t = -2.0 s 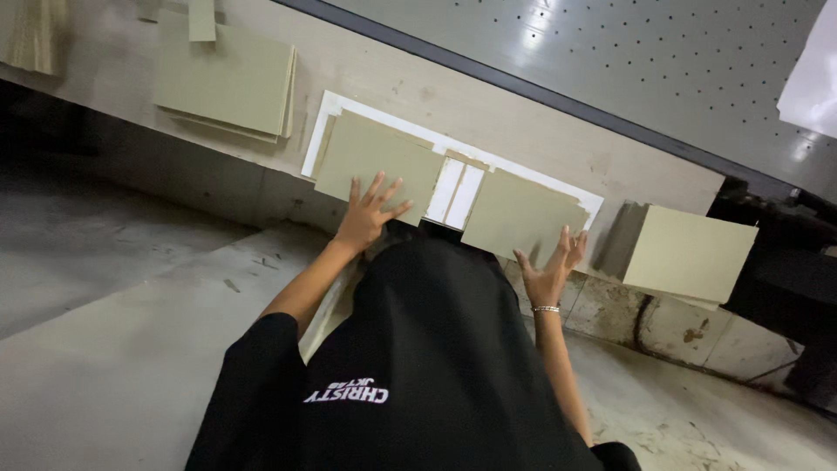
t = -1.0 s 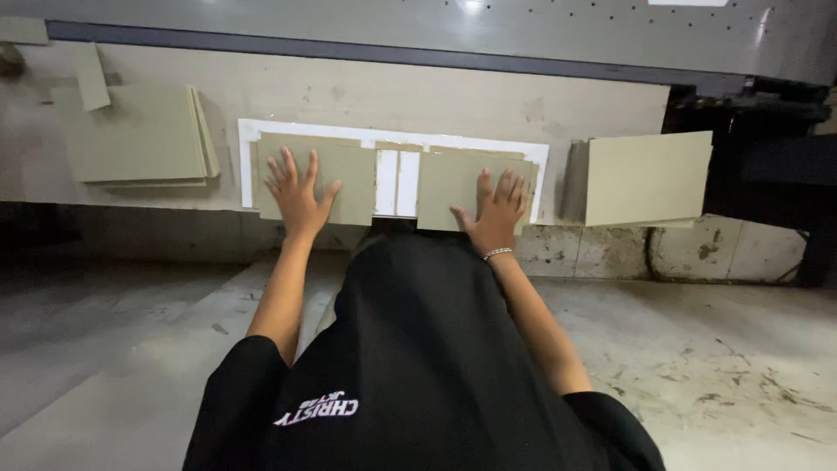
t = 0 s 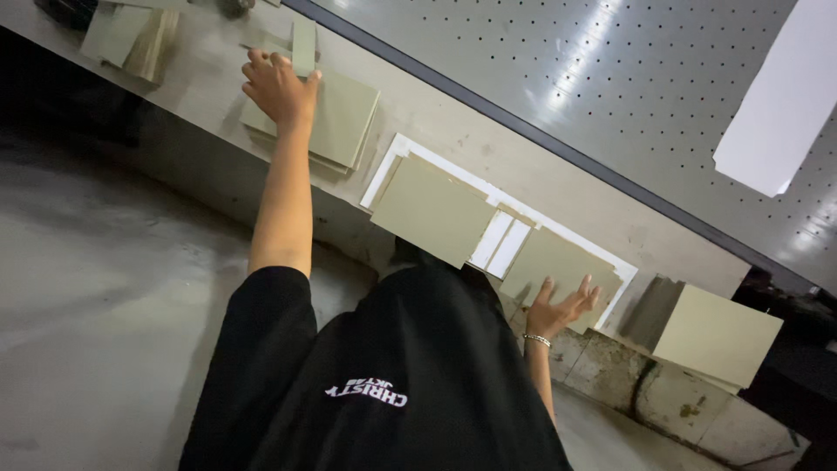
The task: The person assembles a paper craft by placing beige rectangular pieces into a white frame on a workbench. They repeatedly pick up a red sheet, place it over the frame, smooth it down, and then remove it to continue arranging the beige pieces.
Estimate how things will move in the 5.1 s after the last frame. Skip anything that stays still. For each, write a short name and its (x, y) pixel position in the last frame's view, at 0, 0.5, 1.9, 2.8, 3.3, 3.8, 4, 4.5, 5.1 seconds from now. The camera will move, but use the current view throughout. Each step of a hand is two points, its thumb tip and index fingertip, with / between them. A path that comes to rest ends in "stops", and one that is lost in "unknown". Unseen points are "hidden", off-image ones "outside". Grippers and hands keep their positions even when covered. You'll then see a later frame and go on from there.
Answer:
narrow beige cardboard strip: (303, 47) (445, 129) (557, 266) (512, 243) (514, 238) (506, 249) stops
narrow beige cardboard strip: (268, 42) (268, 42) (326, 4) (498, 236) (496, 231) (487, 240) stops
red cover sheet with white back: (785, 98) (785, 98) (785, 98) (785, 98) (785, 98) (785, 98) (785, 98) (785, 98) outside
left hand: (315, 70)/(289, 70) (435, 168)/(412, 163) (329, 0)/(323, 8) (487, 276)/(485, 275) (477, 265)/(488, 261) (477, 258)/(504, 225) (480, 256)/(503, 225) (475, 218)/(470, 194) (395, 202)/(398, 189)
right hand: (554, 277)/(591, 276) (482, 202)/(491, 188) (544, 275)/(553, 273) (497, 269)/(514, 250) (494, 264)/(511, 245) (504, 257)/(529, 226) (506, 257)/(530, 225) (482, 146)/(513, 111) (501, 19)/outside

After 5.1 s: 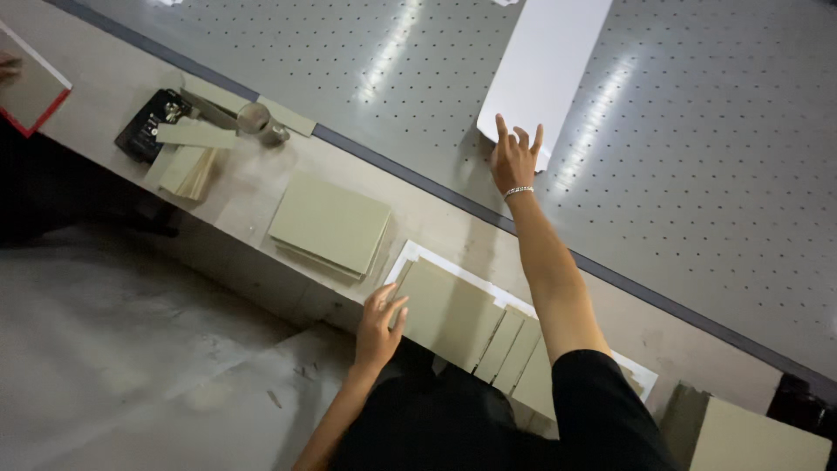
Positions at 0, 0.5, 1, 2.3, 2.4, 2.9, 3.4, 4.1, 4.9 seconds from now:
red cover sheet with white back: (549, 65) (568, 267) outside (732, 463) (707, 453) (567, 420) (553, 409) (542, 421) (606, 406)
left hand: (406, 309)/(409, 297) (461, 245)/(460, 243) (436, 244)/(442, 235) (407, 276)/(419, 267) (402, 276)/(414, 265) (401, 284)/(418, 266) (402, 280)/(419, 262) (421, 284)/(421, 261) (517, 341)/(514, 310)
right hand: (500, 145)/(497, 114) (657, 262)/(651, 267) outside (623, 400)/(633, 384) (624, 398)/(631, 380) (628, 403)/(632, 385) (630, 405)/(633, 387) (610, 384)/(626, 379) (605, 358)/(631, 343)

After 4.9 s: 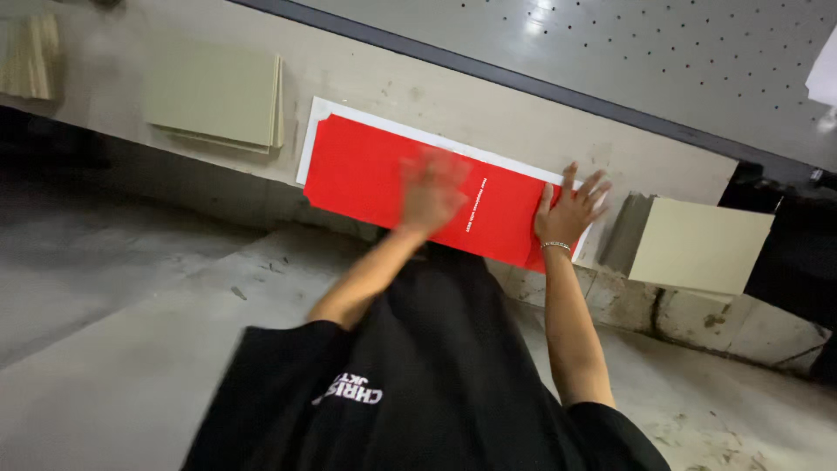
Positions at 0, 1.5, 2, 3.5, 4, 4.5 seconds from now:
beige cardboard panel: hidden hidden hidden (384, 205) (378, 110) (313, 40)
beige cardboard panel: hidden hidden hidden (512, 235) (563, 162) (496, 79)
narrow beige cardboard strip: hidden hidden hidden (461, 218) (490, 136) (421, 59)
narrow beige cardboard strip: hidden hidden hidden (439, 214) (462, 129) (393, 54)
red cover sheet with white back: (445, 194) (449, 198) (446, 195) (465, 182) (475, 142) (405, 61)
left hand: (451, 188)/(440, 154) (417, 176)/(408, 148) (389, 173)/(376, 144) (384, 180)/(396, 172) (314, 78)/(299, 69) unknown
right hand: (546, 186)/(572, 163) (533, 206)/(558, 184) (458, 207)/(459, 181) (555, 219)/(550, 215) (624, 179)/(642, 178) outside

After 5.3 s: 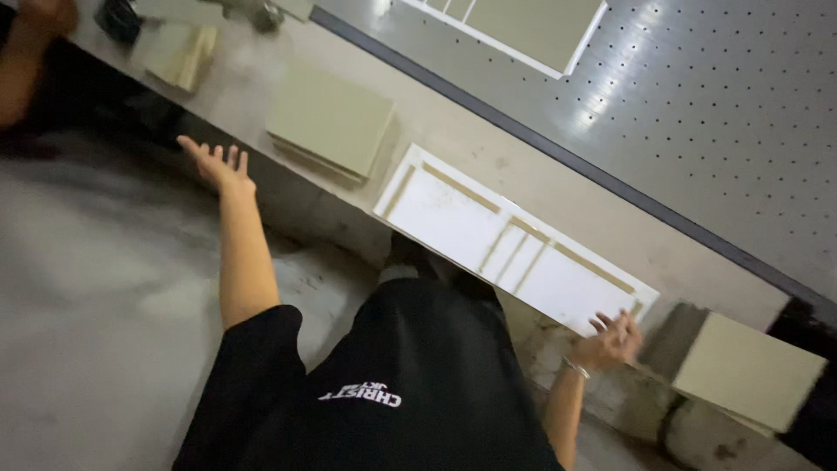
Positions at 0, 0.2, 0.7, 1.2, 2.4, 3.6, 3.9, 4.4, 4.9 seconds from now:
stack of beige cardboard strips: (180, 55) (180, 55) (185, 56) (190, 47) (202, 40) (522, 187) (537, 185) (558, 194) (549, 188)
narrow beige cardboard strip: (180, 10) (180, 10) (180, 10) (180, 10) outside (560, 193) (573, 193) (629, 244) (636, 251)
left hand: (181, 136)/(204, 146) (154, 80)/(175, 108) (158, 48)/(166, 70) (165, 24)/(177, 54) (179, 22)/(198, 65) (526, 176)/(499, 168) (542, 172)/(513, 156) (551, 179)/(567, 173) (399, 166)/(379, 121)
right hand: (626, 320)/(623, 315) (611, 334)/(610, 332) (585, 338)/(585, 337) (596, 342)/(595, 345) (426, 100)/(425, 91) (554, 214)/(572, 208) (573, 212)/(587, 207) (642, 246)/(680, 237) (679, 365)/(754, 358)

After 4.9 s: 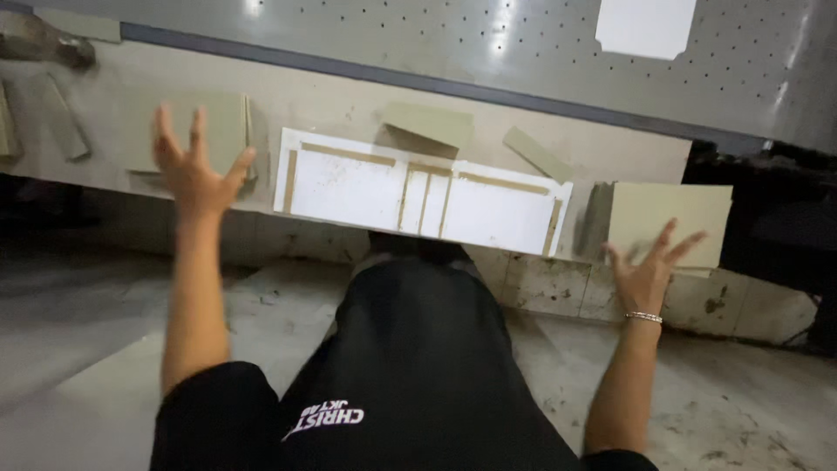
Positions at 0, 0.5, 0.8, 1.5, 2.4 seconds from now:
beige cardboard panel: (186, 132) (187, 134) (187, 138) (346, 200) (351, 192)
beige cardboard panel: (670, 224) (656, 245) (689, 229) (501, 220) (496, 216)
left hand: (260, 156)/(219, 118) (218, 188)/(214, 155) (223, 176)/(226, 162) (373, 236)/(391, 228) (421, 134)/(428, 90)
right hand: (602, 247)/(662, 215) (602, 287)/(610, 249) (653, 261)/(657, 248) (459, 244)/(444, 228) (525, 165)/(539, 146)

